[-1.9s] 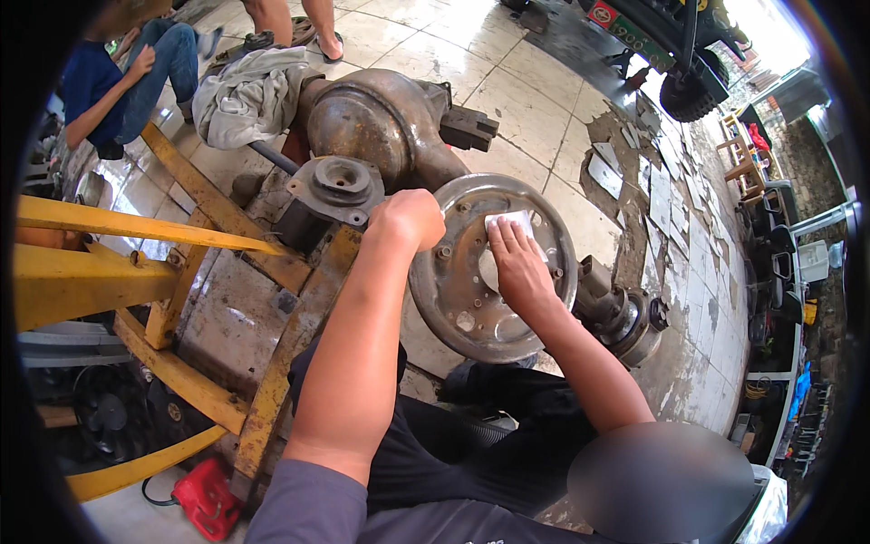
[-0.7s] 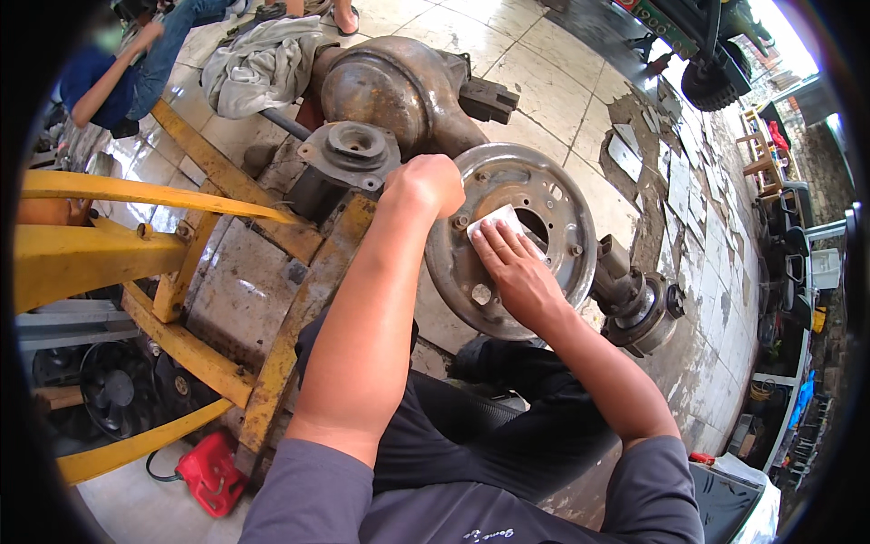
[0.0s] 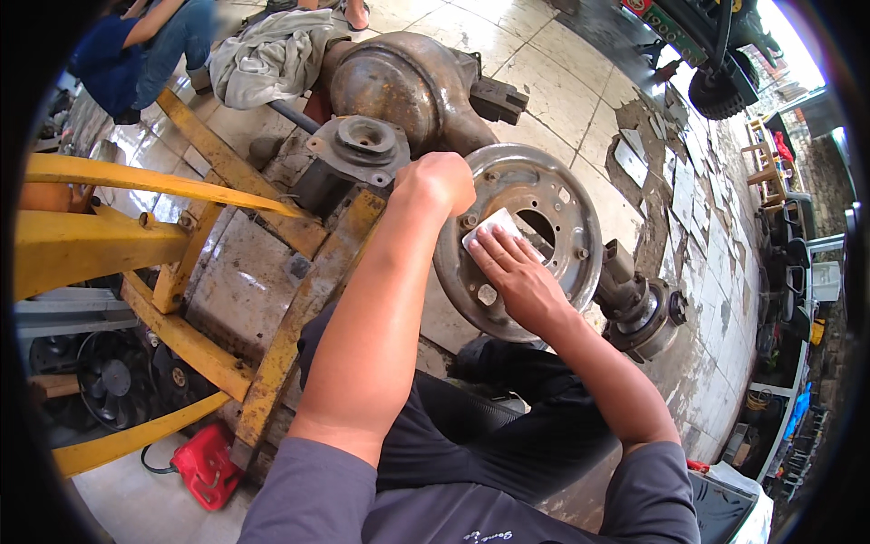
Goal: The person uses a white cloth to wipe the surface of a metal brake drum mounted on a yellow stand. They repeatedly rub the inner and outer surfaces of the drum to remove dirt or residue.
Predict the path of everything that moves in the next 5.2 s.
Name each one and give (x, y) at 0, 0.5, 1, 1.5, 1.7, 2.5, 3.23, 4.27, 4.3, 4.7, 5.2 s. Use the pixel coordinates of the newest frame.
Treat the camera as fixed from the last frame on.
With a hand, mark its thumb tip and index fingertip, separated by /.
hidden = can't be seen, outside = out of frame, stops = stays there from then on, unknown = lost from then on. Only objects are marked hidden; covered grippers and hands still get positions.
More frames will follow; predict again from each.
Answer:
white cloth: (491, 228) (494, 252) (495, 248) (495, 235) (492, 258) (494, 236) (490, 236) (489, 233) (491, 234) (498, 263) (489, 246)
left hand: (464, 184)/(445, 190) (458, 187)/(445, 192) (446, 186)/(437, 188) (436, 190)/(430, 193) (428, 193)/(429, 192) (435, 194)/(435, 192) (435, 195)/(434, 193) (431, 192)/(428, 191) (433, 192)/(428, 190) (437, 191)/(428, 190) (440, 193)/(431, 193)
right hand: (504, 282)/(476, 247) (508, 299)/(480, 264) (501, 292)/(479, 255) (497, 280)/(478, 244) (497, 291)/(478, 258) (500, 282)/(477, 245) (498, 281)/(477, 245) (500, 286)/(480, 249) (505, 282)/(484, 243) (510, 311)/(484, 274) (479, 296)/(477, 258)

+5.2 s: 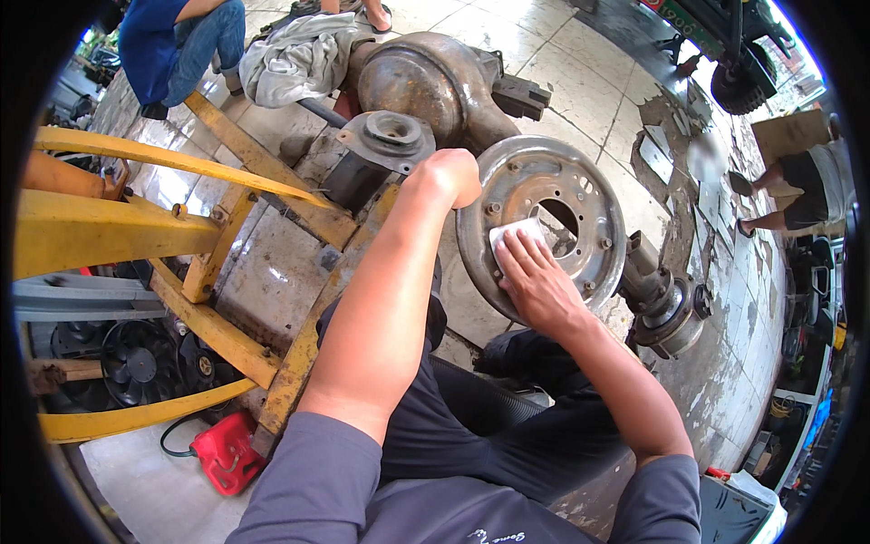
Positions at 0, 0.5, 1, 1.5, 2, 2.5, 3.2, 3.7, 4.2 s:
white cloth: (515, 235) (537, 234) (526, 223) (520, 250) (519, 230) (514, 246) (511, 248) (511, 240) (513, 236)
right hand: (505, 284)/(504, 247) (521, 274)/(519, 239) (501, 270)/(506, 232) (501, 288)/(503, 253) (498, 273)/(500, 237) (497, 286)/(498, 250) (494, 294)/(493, 257) (493, 282)/(492, 245) (494, 280)/(494, 245)

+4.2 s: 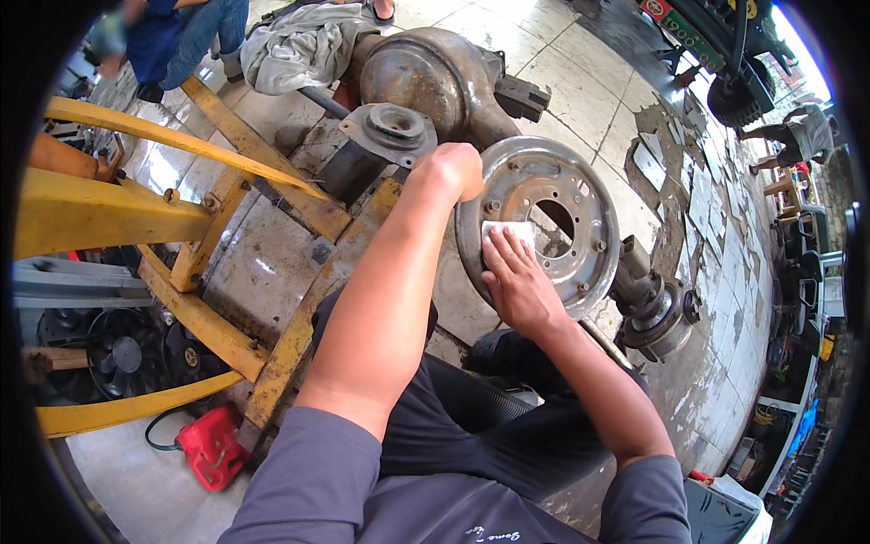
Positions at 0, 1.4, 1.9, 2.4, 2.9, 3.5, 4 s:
white cloth: (508, 235) (515, 229) (513, 255) (513, 241) (517, 230) (509, 240) (506, 239)
right hand: (488, 278)/(489, 243) (487, 267)/(494, 233) (493, 295)/(494, 259) (497, 282)/(493, 247) (512, 259)/(508, 228) (488, 284)/(489, 246) (492, 267)/(492, 234)

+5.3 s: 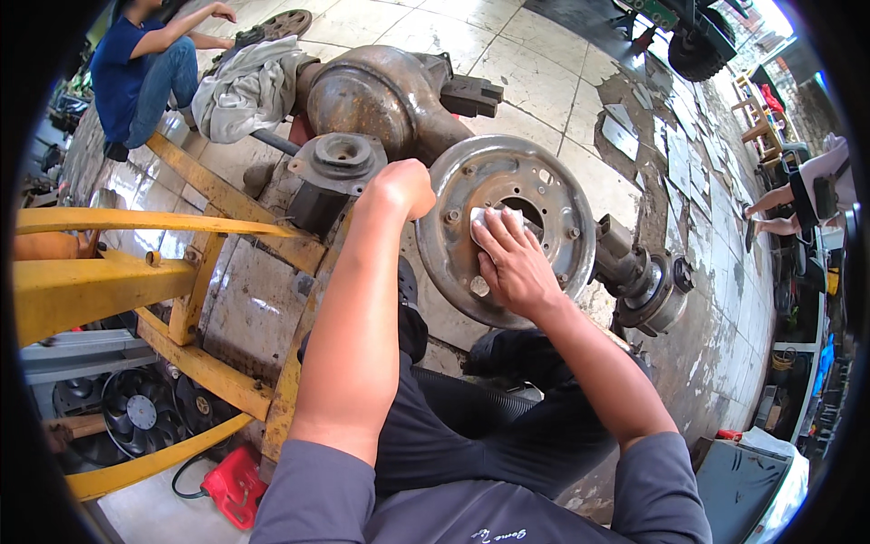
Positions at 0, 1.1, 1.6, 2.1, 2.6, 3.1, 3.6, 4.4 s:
white cloth: (496, 222) (530, 190) (541, 177) (533, 195) (546, 166) (548, 177) (549, 171) (537, 178)
right hand: (484, 259)/(480, 222) (500, 202)/(511, 175) (508, 193)/(519, 168) (507, 206)/(516, 183) (530, 182)/(542, 160) (518, 194)/(531, 171) (542, 179)/(546, 167) (516, 200)/(524, 174)

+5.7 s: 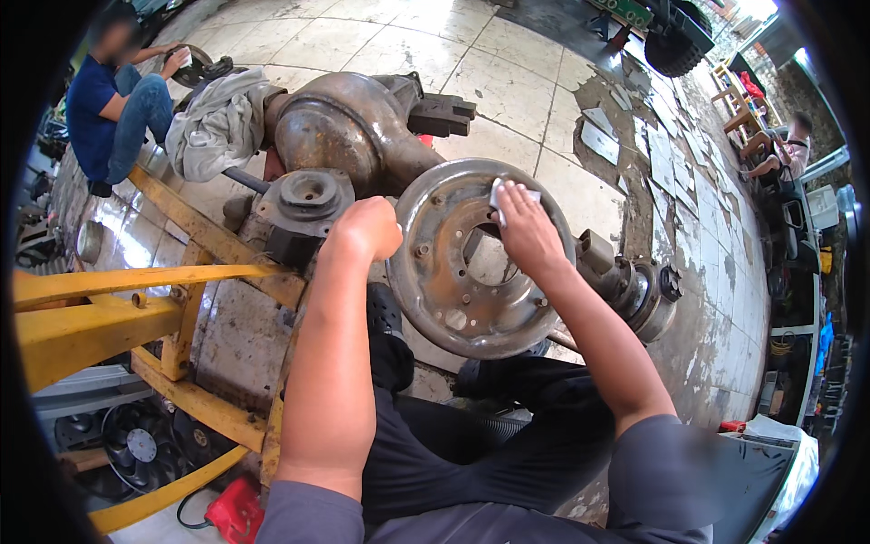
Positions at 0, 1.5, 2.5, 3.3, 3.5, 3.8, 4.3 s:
white cloth: (511, 197) (487, 211) (505, 200) (485, 219) (457, 246) (456, 253) (471, 242)
right hand: (503, 222)/(495, 192) (500, 226)/(491, 196) (496, 228)/(490, 196) (486, 254)/(470, 221) (474, 264)/(460, 230) (470, 277)/(450, 243) (476, 265)/(465, 232)

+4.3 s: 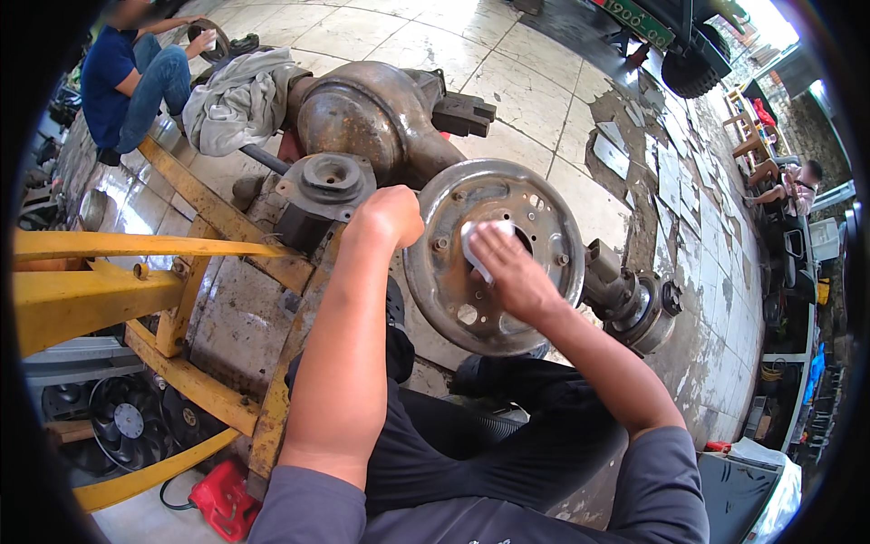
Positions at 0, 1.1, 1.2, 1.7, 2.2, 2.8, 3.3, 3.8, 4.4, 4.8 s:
white cloth: (483, 241) (496, 220) (498, 210) (492, 208) (471, 243) (473, 238) (475, 244) (501, 214) (500, 221) (477, 241)
right hand: (486, 263)/(477, 230) (502, 249)/(485, 217) (497, 244)/(482, 212) (495, 240)/(478, 207) (488, 269)/(468, 238) (492, 271)/(465, 239) (491, 277)/(465, 244) (499, 247)/(490, 210) (494, 255)/(485, 222) (479, 270)/(471, 236)

